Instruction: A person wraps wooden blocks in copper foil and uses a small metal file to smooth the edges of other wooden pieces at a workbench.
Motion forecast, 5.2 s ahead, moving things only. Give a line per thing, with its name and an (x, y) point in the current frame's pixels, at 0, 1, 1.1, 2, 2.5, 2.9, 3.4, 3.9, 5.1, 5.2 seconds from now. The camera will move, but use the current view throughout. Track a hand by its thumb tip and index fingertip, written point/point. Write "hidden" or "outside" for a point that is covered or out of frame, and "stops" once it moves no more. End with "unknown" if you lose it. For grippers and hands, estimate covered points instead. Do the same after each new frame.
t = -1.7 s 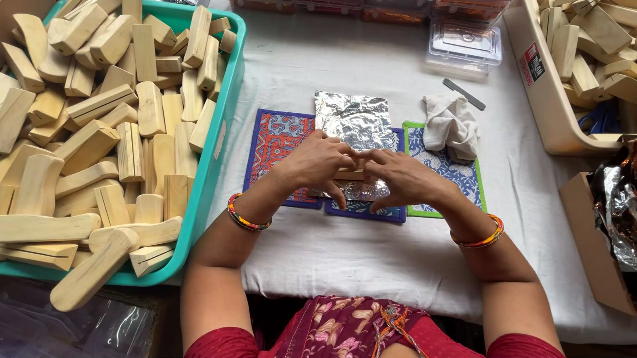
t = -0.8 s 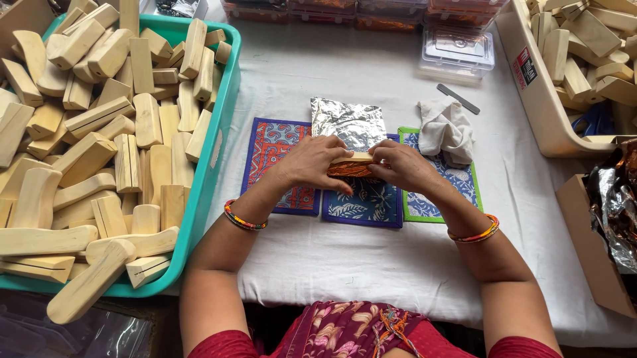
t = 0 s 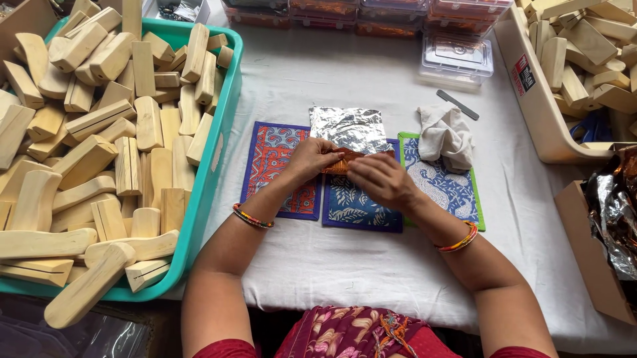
copper and silver foil sheet: (347, 139) (345, 139) (344, 139) (346, 138) (347, 142) (354, 157) (362, 168) (361, 164) (367, 157) (368, 153)
left hand: (342, 155)/(340, 154) (340, 155)/(340, 153) (338, 155)/(340, 149) (349, 178)/(343, 160) (347, 177)/(348, 157) (348, 191)/(350, 173) (355, 185)/(353, 172) (353, 166)/(352, 163) (355, 173)/(361, 146) (357, 169)/(360, 147)
right hand: (356, 177)/(349, 172) (354, 176)/(345, 154) (354, 175)/(344, 154) (359, 176)/(348, 139) (359, 172)/(356, 136) (370, 156)/(356, 149) (369, 140)/(374, 119) stops

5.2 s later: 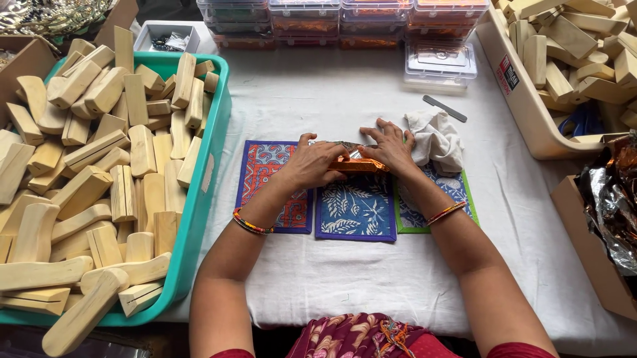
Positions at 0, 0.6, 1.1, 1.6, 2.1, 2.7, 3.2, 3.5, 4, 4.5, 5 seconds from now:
copper and silver foil sheet: (354, 163) (345, 154) (341, 150) (345, 141) (352, 137) (350, 140) (352, 127) (354, 132) (353, 140) (348, 137) (358, 136)
left hand: (344, 179)/(345, 157) (345, 163)/(341, 152) (342, 157)/(335, 138) (334, 147)/(334, 130) (339, 141)/(344, 131) (342, 146)/(344, 127) (339, 138)/(341, 123) (342, 144)/(347, 128) (344, 149)/(348, 133) (345, 146)/(343, 117) (350, 147)/(354, 122)
right hand: (357, 150)/(361, 131) (349, 175)/(353, 160) (355, 159)/(350, 144) (359, 151)/(357, 131) (366, 140)/(368, 133) (361, 146)/(359, 134) (358, 147)/(388, 127) (368, 139)/(376, 128) (371, 139)/(370, 134) (366, 141)/(363, 131) (367, 141)/(396, 114)

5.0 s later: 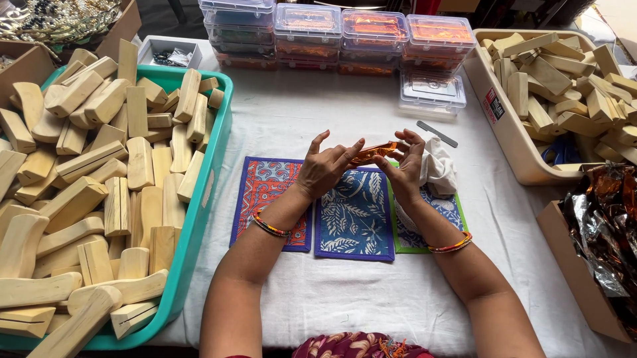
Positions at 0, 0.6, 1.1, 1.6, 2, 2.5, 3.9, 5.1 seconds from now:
copper and silver foil sheet: (366, 154) (365, 154) (357, 152) (359, 152) (340, 139) (333, 139) (347, 142) (342, 140)
left hand: (356, 165)/(363, 140) (352, 160)/(357, 146) (352, 160)/(353, 141) (355, 160)/(375, 148) (332, 140)/(314, 121) (322, 139)/(304, 129) (342, 147)/(322, 131) (334, 145)/(313, 129)
right hand: (375, 159)/(402, 135) (377, 156)/(383, 152) (373, 163)/(372, 149) (374, 163)/(372, 162) (351, 186)/(362, 164) (353, 180)/(363, 151) (368, 164)/(375, 150) (367, 162)/(375, 153)

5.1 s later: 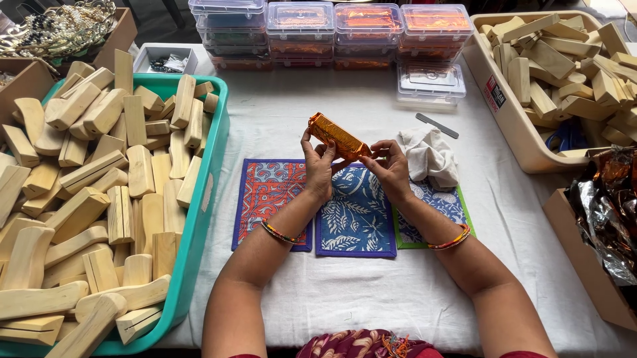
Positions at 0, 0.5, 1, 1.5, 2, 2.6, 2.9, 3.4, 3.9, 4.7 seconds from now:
left hand: (331, 142)/(310, 127) (328, 140)/(308, 128) (328, 139)/(309, 127) (329, 139)/(313, 127) (328, 139)/(313, 129) (330, 139)/(314, 129) (337, 141)/(323, 129) (334, 142)/(319, 128) (338, 144)/(314, 122) (331, 141)/(308, 120)
right hand: (365, 158)/(372, 149) (359, 163)/(366, 151) (356, 166)/(364, 152) (366, 161)/(369, 159) (359, 166)/(366, 153) (357, 164)/(361, 154) (365, 160)/(372, 152) (361, 161)/(366, 158) (368, 160)/(367, 150) (374, 162)/(380, 162)

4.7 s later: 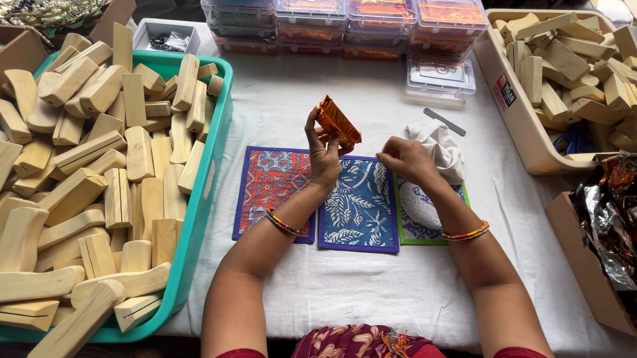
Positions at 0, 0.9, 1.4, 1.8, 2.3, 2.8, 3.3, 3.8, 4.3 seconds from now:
copper and silver foil sheet: (337, 124) (357, 123) (335, 109) (303, 102) (297, 96) (261, 87) (351, 131) (373, 177) (377, 186)
clear plastic box with lid: (440, 79) (435, 74) (388, 116) (359, 147) (363, 171) (360, 183) (363, 187) (375, 186) (376, 189)
left hand: (338, 134)/(315, 111) (353, 135)/(354, 114) (337, 121)/(326, 100) (307, 110)/(284, 94) (303, 107)/(277, 91) (269, 107)/(204, 94) (345, 139)/(356, 98) (367, 176)/(390, 171) (371, 182)/(396, 168)
right hand: (380, 157)/(385, 157) (422, 77)/(425, 85) (383, 127)/(395, 132) (350, 174)/(346, 166) (344, 188)/(348, 184) (343, 195)/(346, 188) (369, 118)/(385, 120) (394, 179)/(396, 176) (386, 197)/(392, 188)

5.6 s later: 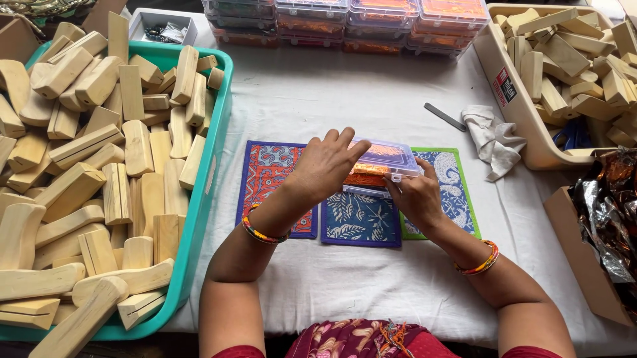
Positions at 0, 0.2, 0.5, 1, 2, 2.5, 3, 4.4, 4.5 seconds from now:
copper and silver foil sheet: (366, 177) (370, 181) (367, 174) (368, 158) (366, 151) (365, 150) (366, 148) hidden hidden
clear plastic box with lid: (376, 169) (372, 175) (367, 169) (366, 153) (364, 148) (364, 147) (365, 144) outside outside
left hand: (338, 172)/(367, 140) (349, 171)/(354, 164) (345, 175)/(353, 163) (336, 183)/(369, 142) (346, 172)/(357, 152) (347, 175)/(355, 153) (345, 169)/(355, 149) (354, 168)/(343, 169) (354, 168)/(343, 168)
right hand: (386, 177)/(388, 177) (381, 202)/(394, 202) (380, 209)/(389, 193) (384, 187)/(380, 162) (380, 180)/(382, 163) (379, 178)/(382, 161) (379, 178)/(382, 159) outside outside

